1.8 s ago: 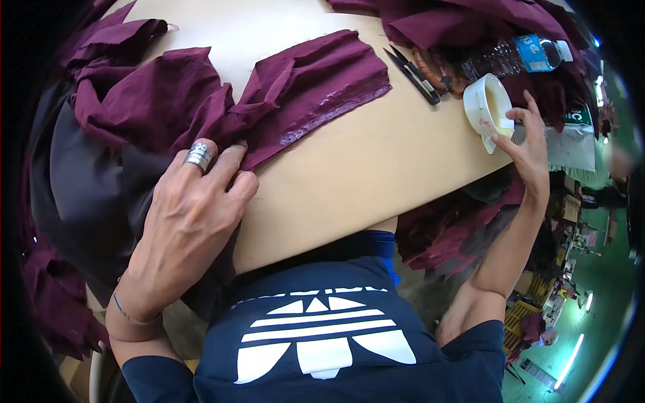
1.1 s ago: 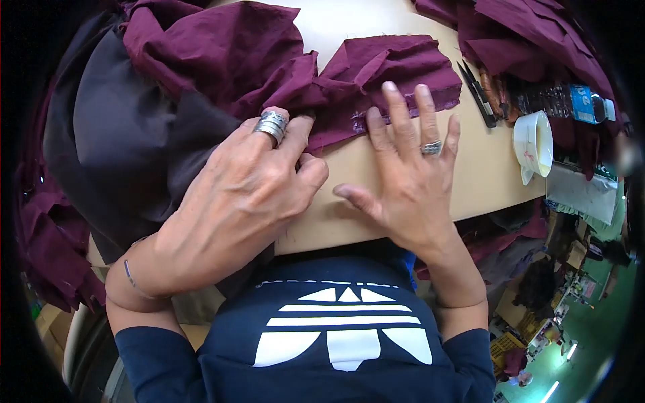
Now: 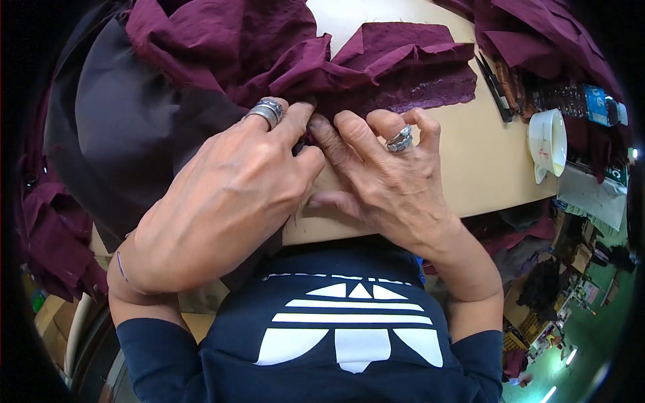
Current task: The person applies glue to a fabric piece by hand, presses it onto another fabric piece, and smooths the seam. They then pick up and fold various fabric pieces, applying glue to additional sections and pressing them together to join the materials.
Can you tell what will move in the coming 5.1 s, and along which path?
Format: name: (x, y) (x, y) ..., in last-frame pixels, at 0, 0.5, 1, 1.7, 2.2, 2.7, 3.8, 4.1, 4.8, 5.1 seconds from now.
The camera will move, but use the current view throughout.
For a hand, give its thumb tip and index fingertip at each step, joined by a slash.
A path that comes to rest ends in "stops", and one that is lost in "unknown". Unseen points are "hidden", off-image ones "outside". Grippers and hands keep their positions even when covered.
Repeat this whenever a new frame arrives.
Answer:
maroon and dark gray sewn fabric piece: (202, 89) (202, 88) (201, 87) (201, 89) (152, 80) (157, 74) (108, 126) stops
left hand: (279, 174)/(293, 155) (276, 173)/(293, 154) (277, 172)/(295, 152) (274, 173)/(295, 154) (255, 142)/(265, 122) (341, 188)/(353, 167) unknown
right hand: (318, 202)/(321, 127) (333, 201)/(333, 135) (330, 203)/(330, 140) (329, 209)/(331, 148) (411, 120)/(428, 34) unknown

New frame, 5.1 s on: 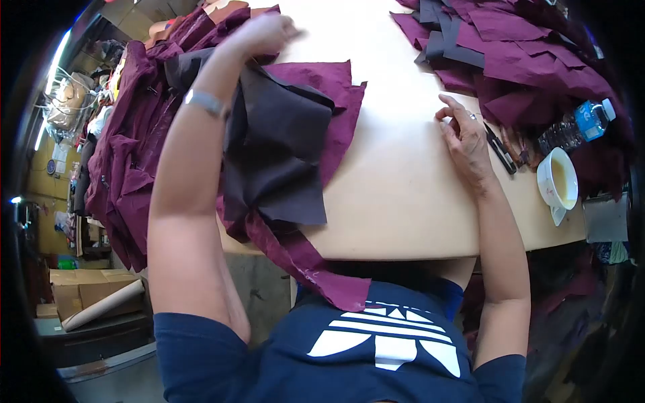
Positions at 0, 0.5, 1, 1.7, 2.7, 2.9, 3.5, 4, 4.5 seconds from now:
maroon and dark gray sewn fabric piece: (270, 151) (293, 125) (308, 110) (308, 110) (308, 110) (314, 114) (323, 115) (325, 112) (338, 114)
left hand: (304, 40)/(291, 36) (309, 48)/(309, 46) (300, 11)/(302, 10) (220, 252)/(217, 267) (346, 122)/(340, 113) (357, 175)/(353, 151) (364, 166)/(364, 158) (358, 160)/(362, 138) (341, 136)/(347, 121)
right hand: (444, 126)/(442, 96) (440, 124)/(442, 91) (435, 118)/(442, 92) (437, 129)/(434, 101) (400, 128)/(402, 87) (379, 125)/(374, 78) (403, 110)/(402, 63) (426, 146)/(423, 99) (433, 128)/(427, 88)

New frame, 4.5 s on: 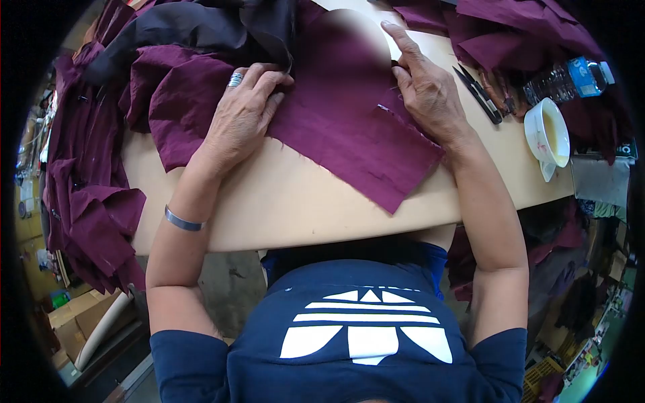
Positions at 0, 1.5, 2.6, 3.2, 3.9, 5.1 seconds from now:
maroon and dark gray sewn fabric piece: (267, 69) (236, 90) (251, 93) (255, 93) (254, 88) (246, 84)
left hand: (279, 95)/(284, 76) (325, 164)/(337, 140) (331, 179)/(350, 164) (336, 199)/(365, 174) (313, 164)/(341, 140) (306, 138)/(332, 118)
right hand: (397, 72)/(386, 22) (354, 67)/(347, 13) (387, 122)/(376, 75) (391, 124)/(379, 83) (387, 107)/(370, 56) (361, 119)/(353, 50)

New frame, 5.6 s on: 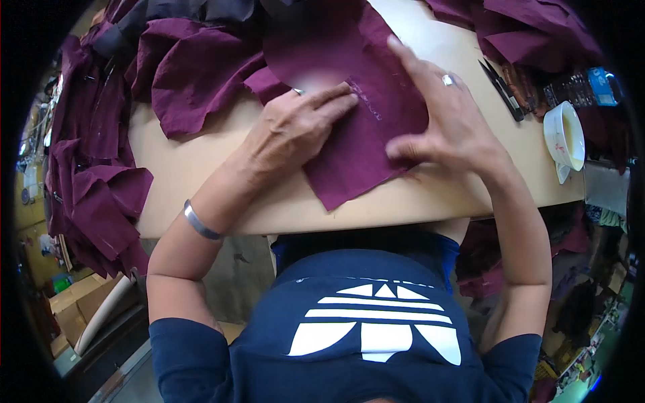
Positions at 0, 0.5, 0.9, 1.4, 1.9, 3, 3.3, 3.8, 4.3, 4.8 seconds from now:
maroon and dark gray sewn fabric piece: (267, 52) (270, 50) (270, 48) (268, 47) (269, 48) (269, 47) (268, 46) (258, 38) (261, 37) (266, 38)
left hand: (327, 113)/(356, 95) (319, 97)/(341, 73) (308, 80)/(335, 60) (309, 79)/(339, 64) (312, 84)/(336, 65) (296, 73)/(322, 54) (293, 74)/(324, 51) (296, 38)/(302, 25) (293, 11)/(292, 5) (306, 30)/(291, 16)
right hand: (388, 140)/(399, 38) (391, 47)/outside (384, 52)/outside (380, 47)/outside (380, 133)/(370, 46) (361, 18)/outside (361, 22)/outside (336, 81)/(325, 72) (332, 77)/(316, 59) (348, 103)/(328, 82)

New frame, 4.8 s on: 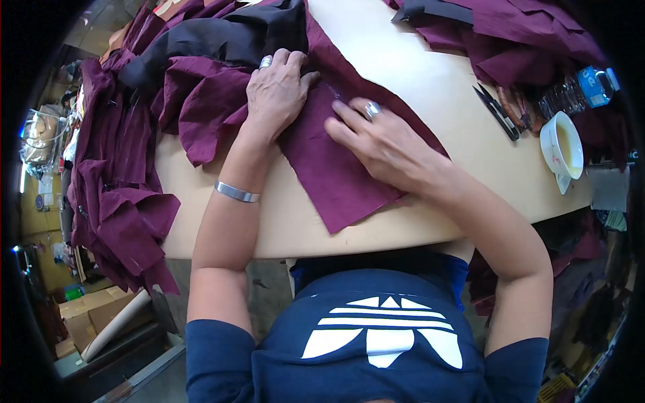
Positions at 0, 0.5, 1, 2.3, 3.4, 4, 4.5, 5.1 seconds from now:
left hand: (315, 72)/(301, 59) (311, 72)/(301, 56) (326, 92)/(307, 61) (332, 94)/(323, 64) (299, 77)/(312, 60) (301, 78)/(315, 60) (303, 75)/(314, 60) (297, 78)/(309, 64)
right hand: (355, 141)/(336, 123) (384, 186)/(352, 167) (377, 206)/(342, 187) (411, 131)/(398, 91) (350, 106)/(325, 101) (365, 127)/(338, 121) (379, 171)/(352, 154) (391, 231)/(381, 218)

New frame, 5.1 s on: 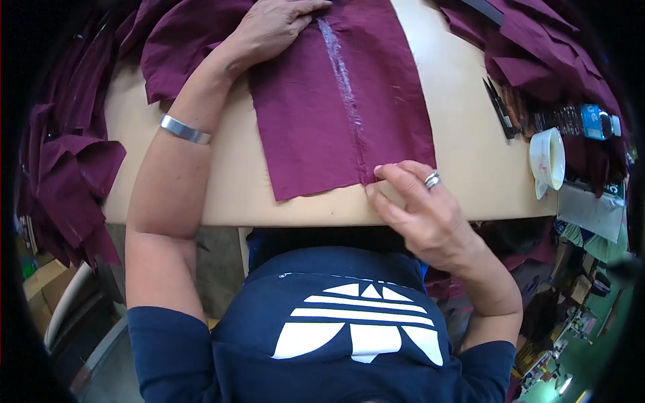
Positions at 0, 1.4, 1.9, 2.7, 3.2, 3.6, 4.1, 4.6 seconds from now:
maroon and dark gray sewn fabric piece: (282, 22) (272, 13) (268, 15) (270, 18) (272, 25) (271, 27) (269, 22) (270, 14)
right hand: (392, 206)/(382, 189) (330, 30)/(285, 2) (349, 41)/(316, 25) (364, 84)/(331, 76) (379, 158)/(350, 146) (383, 180)/(357, 171) (357, 60)/(335, 53) (360, 101)/(338, 92)

